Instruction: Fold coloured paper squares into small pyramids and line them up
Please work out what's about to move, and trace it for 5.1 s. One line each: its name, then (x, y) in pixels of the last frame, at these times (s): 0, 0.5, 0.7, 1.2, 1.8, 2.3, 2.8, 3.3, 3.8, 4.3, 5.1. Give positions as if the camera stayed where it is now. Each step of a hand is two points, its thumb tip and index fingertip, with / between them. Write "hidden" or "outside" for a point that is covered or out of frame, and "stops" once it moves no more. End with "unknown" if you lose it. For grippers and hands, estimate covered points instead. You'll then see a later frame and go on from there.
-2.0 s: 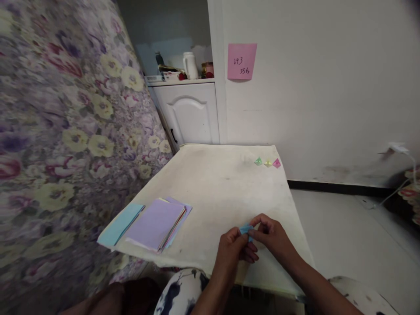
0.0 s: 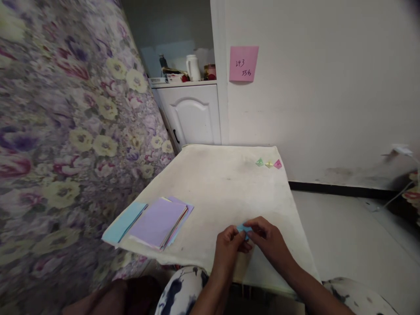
left hand: (246, 231)/(246, 238) (246, 231)/(246, 237) (247, 232)/(244, 235) (239, 225)/(245, 231) (242, 230)/(241, 234) (243, 231)/(244, 235) (245, 232)/(246, 231) (243, 230)/(246, 232) (243, 231)/(246, 231) (245, 235)/(247, 232) (244, 232)/(239, 233)
right hand: (250, 232)/(245, 228) (248, 232)/(244, 225) (248, 232)/(246, 227) (249, 233)/(247, 227) (250, 228)/(244, 230) (247, 236)/(244, 228) (251, 229)/(250, 223) (251, 228)/(246, 223) (253, 231)/(247, 228) (252, 230)/(249, 230) (250, 232)/(254, 236)

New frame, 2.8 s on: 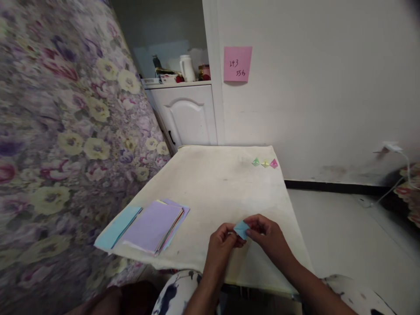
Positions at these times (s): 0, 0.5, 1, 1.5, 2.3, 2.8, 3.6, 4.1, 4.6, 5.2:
left hand: (240, 234)/(242, 232) (238, 232)/(241, 233) (238, 233)/(241, 232) (239, 237)/(242, 233) (239, 234)/(234, 234) (238, 231)/(233, 228) (235, 233)/(237, 225) (236, 231)/(239, 228) (230, 227)/(233, 225) (229, 234)/(233, 228)
right hand: (247, 231)/(245, 224) (246, 229)/(241, 224) (248, 232)/(242, 229) (246, 232)/(244, 232) (245, 234)/(249, 237) (245, 232)/(244, 229) (245, 230)/(248, 229) (247, 230)/(244, 233) (248, 230)/(247, 233) (246, 233)/(243, 236)

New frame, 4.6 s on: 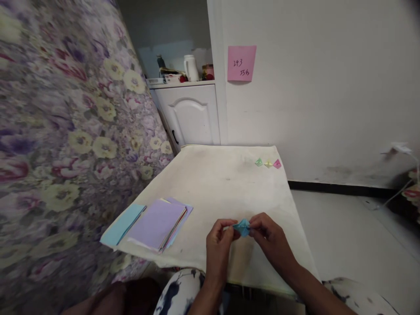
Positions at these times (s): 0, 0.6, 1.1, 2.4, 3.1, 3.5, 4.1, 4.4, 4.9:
small blue folded origami paper: (242, 227) (240, 231) (239, 236) (241, 232) (245, 232) (247, 233) (245, 235) (245, 235) (245, 239)
left hand: (234, 226)/(237, 225) (234, 233)/(238, 227) (234, 235)/(238, 228) (234, 238)/(241, 224) (243, 240)/(248, 228) (246, 240)/(249, 238) (243, 242)/(248, 233) (243, 242)/(248, 232) (240, 237)/(246, 236)
right hand: (252, 229)/(252, 232) (250, 233)/(248, 235) (251, 238)/(241, 235) (245, 236)/(243, 225) (255, 233)/(246, 225) (255, 230)/(245, 223) (253, 232)/(243, 219) (253, 231)/(250, 232) (252, 235)/(249, 234)

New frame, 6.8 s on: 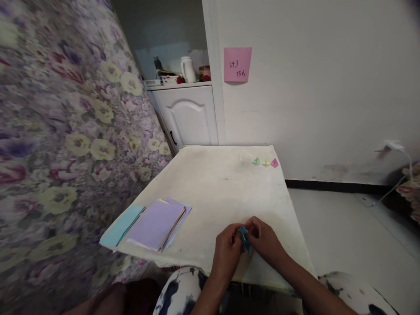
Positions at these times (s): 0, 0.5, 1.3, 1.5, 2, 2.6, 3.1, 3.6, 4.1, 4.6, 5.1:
left hand: (240, 234)/(247, 228) (243, 233)/(246, 232) (246, 235)/(245, 234) (245, 233)/(244, 236) (244, 233)/(243, 223) (246, 243)/(243, 237) (242, 236)/(240, 235) (243, 236)/(240, 236) (241, 239)/(241, 237) stops
right hand: (248, 234)/(248, 232) (247, 237)/(248, 236) (244, 234)/(248, 235) (245, 236)/(247, 234) (247, 228)/(249, 226) (250, 232)/(247, 231) (249, 237)/(244, 229) (253, 242)/(248, 242) (251, 240)/(245, 239) (250, 238)/(246, 241) (252, 235)/(249, 236)

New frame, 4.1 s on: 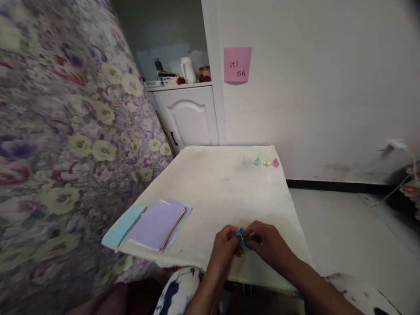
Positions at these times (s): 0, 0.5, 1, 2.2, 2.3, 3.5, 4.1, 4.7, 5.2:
left hand: (242, 240)/(241, 237) (242, 242)/(242, 237) (243, 242)/(243, 237) (241, 243)/(243, 241) (241, 244)/(243, 241) (241, 237)/(238, 233) (233, 244)/(240, 240) (237, 241)/(243, 241) (237, 240)/(240, 241)
right hand: (251, 241)/(245, 240) (250, 239)/(246, 241) (252, 236)/(249, 236) (249, 239)/(250, 248) (249, 240)/(249, 248) (248, 241)/(249, 234) (251, 243)/(243, 230) stops

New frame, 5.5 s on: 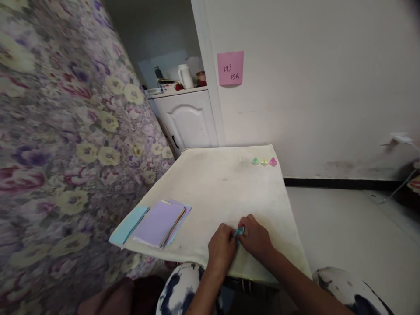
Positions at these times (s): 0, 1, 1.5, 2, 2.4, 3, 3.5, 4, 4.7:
left hand: (232, 236)/(234, 237) (232, 233)/(236, 238) (232, 234)/(235, 237) (233, 233)/(236, 238) (234, 232)/(237, 238) (235, 232)/(238, 238) (221, 226)/(227, 229) (227, 233)/(234, 236) (230, 232)/(233, 235)
right hand: (243, 233)/(241, 230) (246, 235)/(240, 229) (240, 231)/(240, 235) (241, 229)/(241, 235) (243, 228)/(240, 231) (251, 224)/(245, 222) (248, 227)/(243, 225) (241, 231)/(240, 235) (243, 231)/(242, 231)

